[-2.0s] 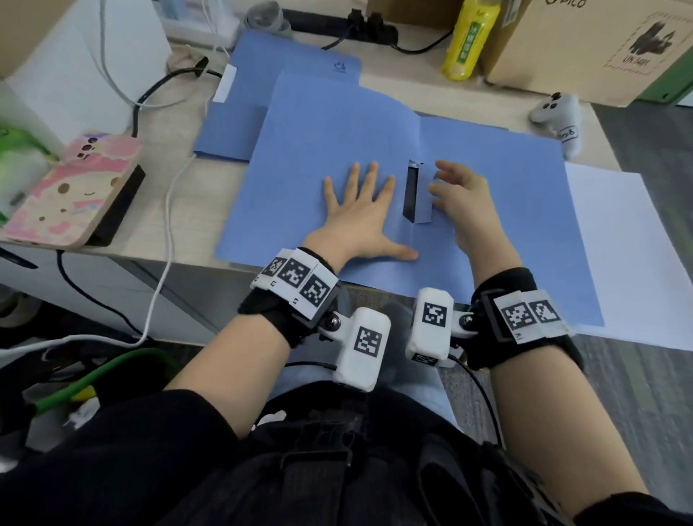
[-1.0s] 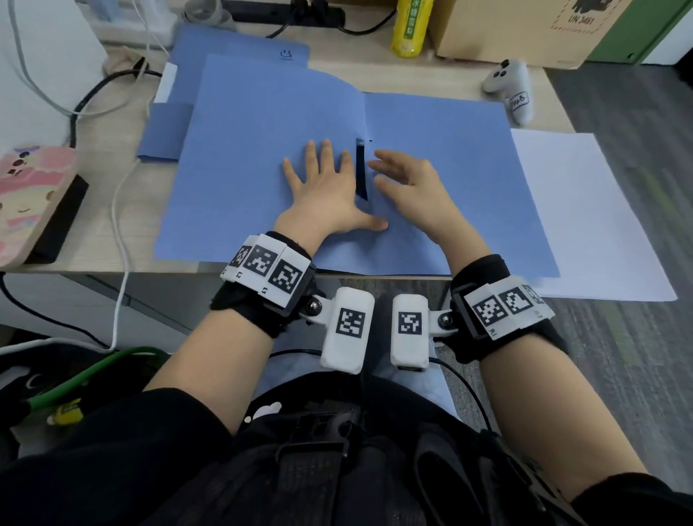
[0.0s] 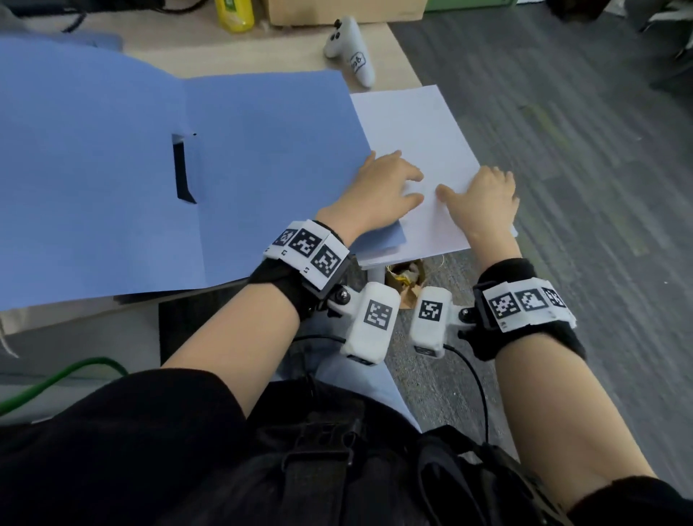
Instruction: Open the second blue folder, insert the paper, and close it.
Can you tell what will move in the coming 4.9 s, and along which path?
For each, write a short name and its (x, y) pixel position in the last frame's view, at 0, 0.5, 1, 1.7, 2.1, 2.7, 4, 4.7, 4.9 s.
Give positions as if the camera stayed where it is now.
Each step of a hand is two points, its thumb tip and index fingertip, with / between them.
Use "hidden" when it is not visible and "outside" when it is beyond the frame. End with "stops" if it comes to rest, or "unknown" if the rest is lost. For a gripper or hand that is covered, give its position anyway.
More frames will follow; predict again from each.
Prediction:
white paper sheets: (424, 157) (423, 158) (397, 138) (399, 136) (415, 148) (409, 131) (305, 54) (291, 80) (290, 121)
left hand: (419, 195)/(419, 177) (409, 193)/(414, 198) (410, 157)/(416, 172) (409, 164)/(415, 169) (409, 167)/(417, 173) (381, 124)/(381, 132) (211, 121)/(200, 100) (191, 129)/(183, 108) (163, 144)/(171, 129)
right hand: (442, 185)/(481, 175) (442, 184)/(473, 177) (415, 171)/(424, 166) (419, 170)/(428, 166) (462, 155)/(465, 141) (462, 186)/(463, 163) (330, 144)/(340, 140) (322, 151)/(335, 143) (329, 179)/(348, 170)

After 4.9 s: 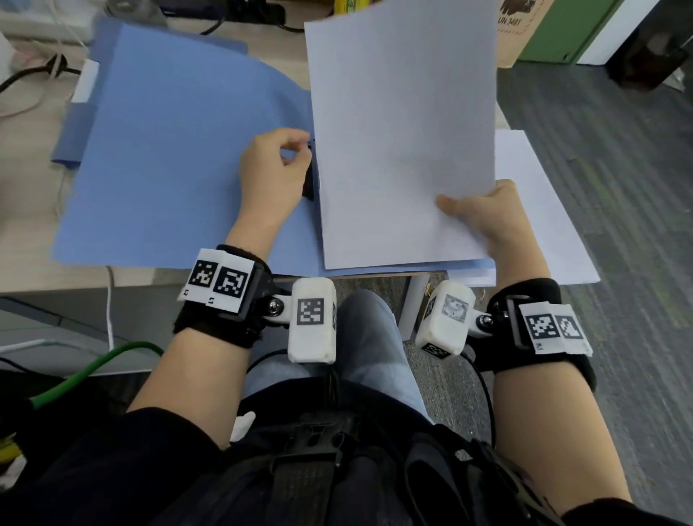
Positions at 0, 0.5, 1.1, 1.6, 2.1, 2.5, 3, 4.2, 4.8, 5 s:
blue folder: (292, 174) (298, 177) (301, 175) (304, 174) (315, 180) (318, 168) (314, 161) (407, 171) (392, 183) (389, 185)
white paper sheets: (403, 141) (394, 161) (390, 169) (383, 186) (386, 184) (382, 188) (372, 193) (414, 260) hidden hidden
left hand: (301, 144)/(307, 131) (286, 178)/(311, 163) (289, 190)/(319, 182) (306, 197)/(324, 188) (271, 197)/(281, 185) (83, 188)/(97, 173) (84, 125)/(135, 106) (361, 198)/(348, 185) (357, 198)/(344, 186) (356, 198)/(342, 185)
right hand: (434, 198)/(452, 193) (433, 207)/(459, 194) (422, 210)/(455, 197) (418, 208)/(446, 171) (303, 209)/(315, 210) (248, 199)/(296, 194) (255, 167)/(294, 185) (469, 193)/(463, 190) (508, 206)/(494, 201) (482, 197)/(479, 190)

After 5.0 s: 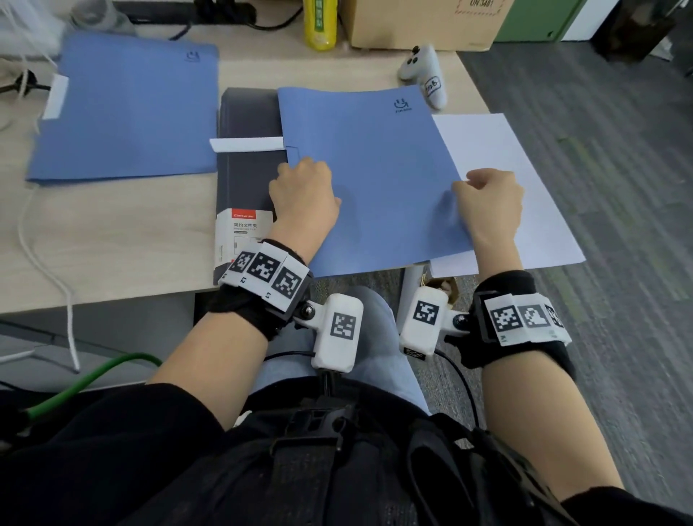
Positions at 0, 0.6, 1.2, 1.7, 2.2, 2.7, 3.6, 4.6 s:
blue folder: (374, 179) (371, 172) (361, 168) (354, 148) (347, 140) (333, 128) (250, 117) (137, 102)
left hand: (336, 195)/(321, 182) (316, 192)/(322, 180) (238, 121)/(250, 128) (221, 113)/(241, 129) (224, 126)/(225, 124) (218, 126)/(195, 121) (140, 138)/(151, 129) (43, 122)/(58, 109)
right hand: (462, 184)/(459, 177) (414, 155)/(444, 155) (419, 149)/(434, 144) (423, 136)/(436, 130) (419, 136)/(429, 133) (403, 138)/(405, 138) (310, 110)/(306, 109) (173, 96)/(207, 78)

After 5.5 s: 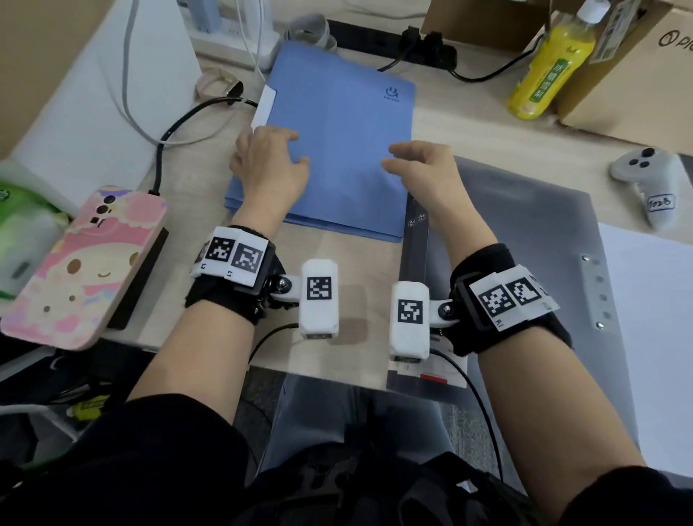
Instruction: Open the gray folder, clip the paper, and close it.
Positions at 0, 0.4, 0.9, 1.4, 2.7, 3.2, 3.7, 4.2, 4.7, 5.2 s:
blue folder: (334, 141) (333, 124) stops
translucent gray clip folder: (525, 249) (525, 249) (525, 249) (510, 278) (569, 303) (605, 279) (497, 299) (468, 298) (458, 278) (458, 274)
left hand: (302, 153)/(292, 129) (381, 204)/(375, 181) (469, 284)/(447, 242) (448, 278)/(445, 240) (475, 303)/(485, 261) (494, 306)/(487, 266) (484, 286)/(493, 305) (239, 245)/(309, 246) (248, 269)/(270, 281) (253, 265)/(271, 278)
right hand: (384, 158)/(390, 145) (434, 203)/(428, 195) (550, 280)/(545, 266) (605, 338)/(623, 323) outside outside (553, 229)/(520, 173) (308, 289)/(349, 213) (325, 272)/(362, 219) (357, 279)/(422, 231)

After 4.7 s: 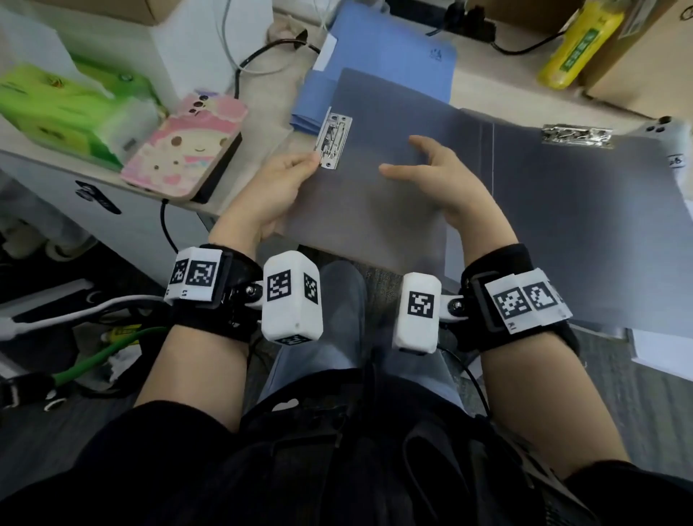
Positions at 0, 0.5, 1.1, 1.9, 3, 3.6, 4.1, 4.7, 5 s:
translucent gray clip folder: (487, 195) (487, 199) (487, 204) (489, 206) (470, 215) (460, 225) (462, 225) (472, 224) (475, 228)
left hand: (316, 158)/(336, 164) (316, 165)/(331, 173) (326, 128)/(332, 150) (338, 128)/(351, 118) (534, 137)/(527, 127) (550, 127)/(544, 136) (543, 139)/(538, 141) (605, 115)/(598, 124) (623, 136)/(616, 144)
right hand: (380, 166)/(410, 136) (401, 186)/(457, 158) (396, 189)/(454, 162) (397, 192)/(455, 160) (528, 190)/(605, 165) (523, 192)/(598, 173) (522, 192)/(592, 174) (523, 193)/(591, 173) (528, 196)/(591, 173)

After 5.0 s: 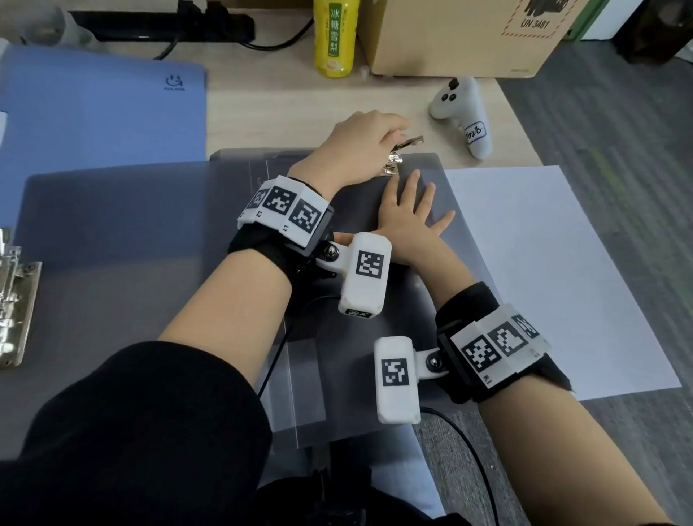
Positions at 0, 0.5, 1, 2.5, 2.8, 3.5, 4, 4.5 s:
white paper sheets: (552, 273) (552, 273) (552, 273) (546, 267) (540, 258) (536, 255) (555, 250) (623, 213)
left hand: (399, 133)/(404, 138) (388, 141)/(415, 125) (406, 220)/(434, 202) (546, 318)/(543, 313) (556, 295)/(557, 298) (542, 296)/(547, 294) (551, 291)/(573, 308) (535, 248)/(517, 230)
right hand: (329, 238)/(395, 176) (350, 228)/(395, 173) (446, 262)/(473, 223) (617, 319)/(635, 287) (568, 307)/(575, 291) (554, 321)/(586, 304) (560, 325)/(616, 274) outside

